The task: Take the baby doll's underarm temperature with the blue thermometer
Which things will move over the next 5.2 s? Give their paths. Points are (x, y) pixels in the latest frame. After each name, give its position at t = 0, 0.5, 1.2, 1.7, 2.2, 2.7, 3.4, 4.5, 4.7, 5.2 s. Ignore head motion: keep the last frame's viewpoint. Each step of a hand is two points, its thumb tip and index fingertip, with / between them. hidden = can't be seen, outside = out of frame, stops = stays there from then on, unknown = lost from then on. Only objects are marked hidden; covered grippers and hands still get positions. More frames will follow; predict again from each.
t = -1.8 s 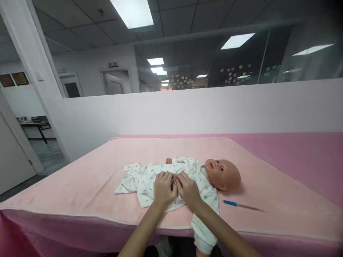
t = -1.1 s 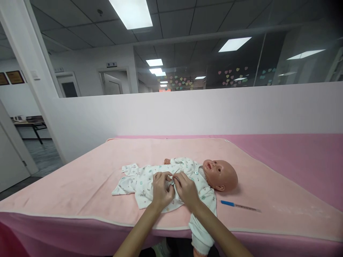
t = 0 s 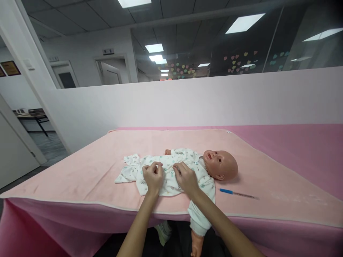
blue-tipped thermometer: (237, 193) (237, 193) (237, 193) (237, 193) (237, 193) (246, 184) (241, 194) (296, 186) (288, 182) (258, 186)
left hand: (158, 166)/(162, 167) (162, 165)/(165, 165) (163, 165)/(164, 164) (170, 167)/(169, 164) stops
right hand: (176, 168)/(173, 169) (179, 166)/(176, 166) (183, 168)/(177, 167) (187, 163)/(183, 164) (250, 199)/(249, 194) (249, 178)/(248, 179) (251, 184)/(268, 199) (258, 177)/(277, 200) (265, 178)/(286, 200) (260, 176)/(278, 199)

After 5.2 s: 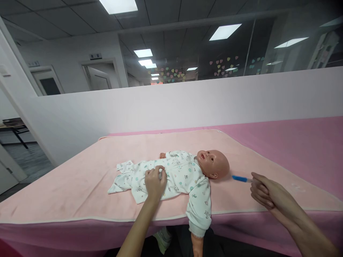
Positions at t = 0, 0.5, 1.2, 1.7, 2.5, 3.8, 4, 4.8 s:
blue-tipped thermometer: (248, 181) (242, 178) (238, 185) (241, 185) (238, 189) (232, 186) (262, 188) (237, 177)
right hand: (249, 171)/(267, 191) (266, 168)/(284, 192) (255, 173)/(272, 196) (257, 171)/(274, 192) (252, 170)/(269, 193) (245, 166)/(263, 189) (242, 169)/(262, 189) (241, 168)/(260, 186)

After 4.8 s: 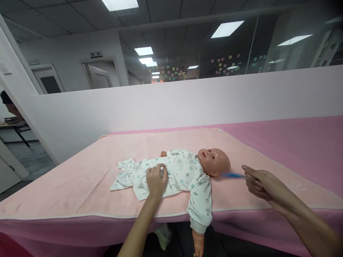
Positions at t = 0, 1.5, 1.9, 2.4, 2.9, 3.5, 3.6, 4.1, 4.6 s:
blue-tipped thermometer: (238, 176) (231, 185) (228, 184) stops
left hand: (164, 169)/(166, 169) (165, 169)/(166, 169) (165, 169)/(166, 169) (181, 154)/(183, 154) (189, 158)/(193, 158) (190, 163)/(195, 157) (190, 163)/(193, 155) (190, 163)/(193, 162) (188, 163)/(191, 162)
right hand: (242, 167)/(262, 185) (241, 172)/(253, 187) (244, 181)/(243, 186) (205, 167)/(207, 175) (196, 166)/(191, 162) (196, 164)/(193, 163) (196, 164)/(194, 165) (197, 164)/(195, 169) (193, 163)/(191, 159)

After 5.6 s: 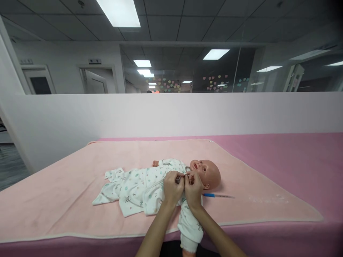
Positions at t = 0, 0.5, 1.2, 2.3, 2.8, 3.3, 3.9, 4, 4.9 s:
left hand: (181, 178)/(184, 178) (183, 178)/(186, 177) (174, 182)/(176, 181) (166, 180)/(167, 181) (157, 186)/(160, 187) (156, 185)/(160, 187) (154, 183)/(157, 182) (152, 181)/(151, 177) (176, 163)/(178, 159)
right hand: (187, 175)/(188, 181) (188, 176)/(189, 180) (191, 178)/(185, 174) (179, 179)/(177, 179) (163, 184)/(156, 183) (163, 190)/(159, 183) (164, 183)/(160, 181) (168, 181)/(163, 178) (231, 198)/(228, 199)

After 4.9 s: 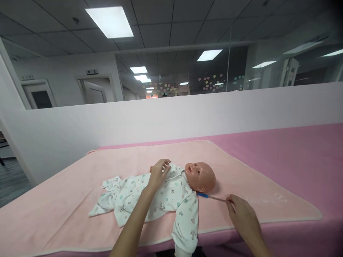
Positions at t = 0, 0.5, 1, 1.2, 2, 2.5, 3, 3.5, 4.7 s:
blue-tipped thermometer: (213, 198) (215, 201) (202, 188) (192, 179) hidden hidden hidden hidden hidden
left hand: (171, 168)/(173, 164) (175, 173)/(177, 174) (169, 172)/(169, 176) (160, 168)/(160, 170) (155, 173)/(161, 168) (166, 174)/(168, 171) (164, 168)/(160, 170) (164, 168)/(160, 169) (150, 173)/(151, 172)
right hand: (229, 201)/(227, 201) (236, 208)/(232, 206) (219, 195)/(217, 191) (205, 181)/(202, 179) (176, 166)/(174, 168) (189, 170)/(188, 172) (199, 161)/(197, 161) (207, 164)/(196, 166) (208, 162)/(195, 165)

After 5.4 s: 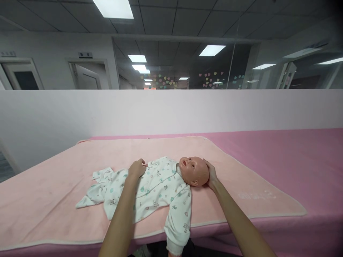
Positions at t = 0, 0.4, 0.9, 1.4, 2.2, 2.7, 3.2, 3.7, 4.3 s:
right hand: (203, 159)/(190, 161) (209, 159)/(201, 157) (210, 158)/(200, 157) (202, 159)/(193, 162) (211, 159)/(204, 157) (203, 160)/(193, 161) (202, 161)/(193, 162) (204, 160)/(195, 160) (205, 159)/(196, 159)

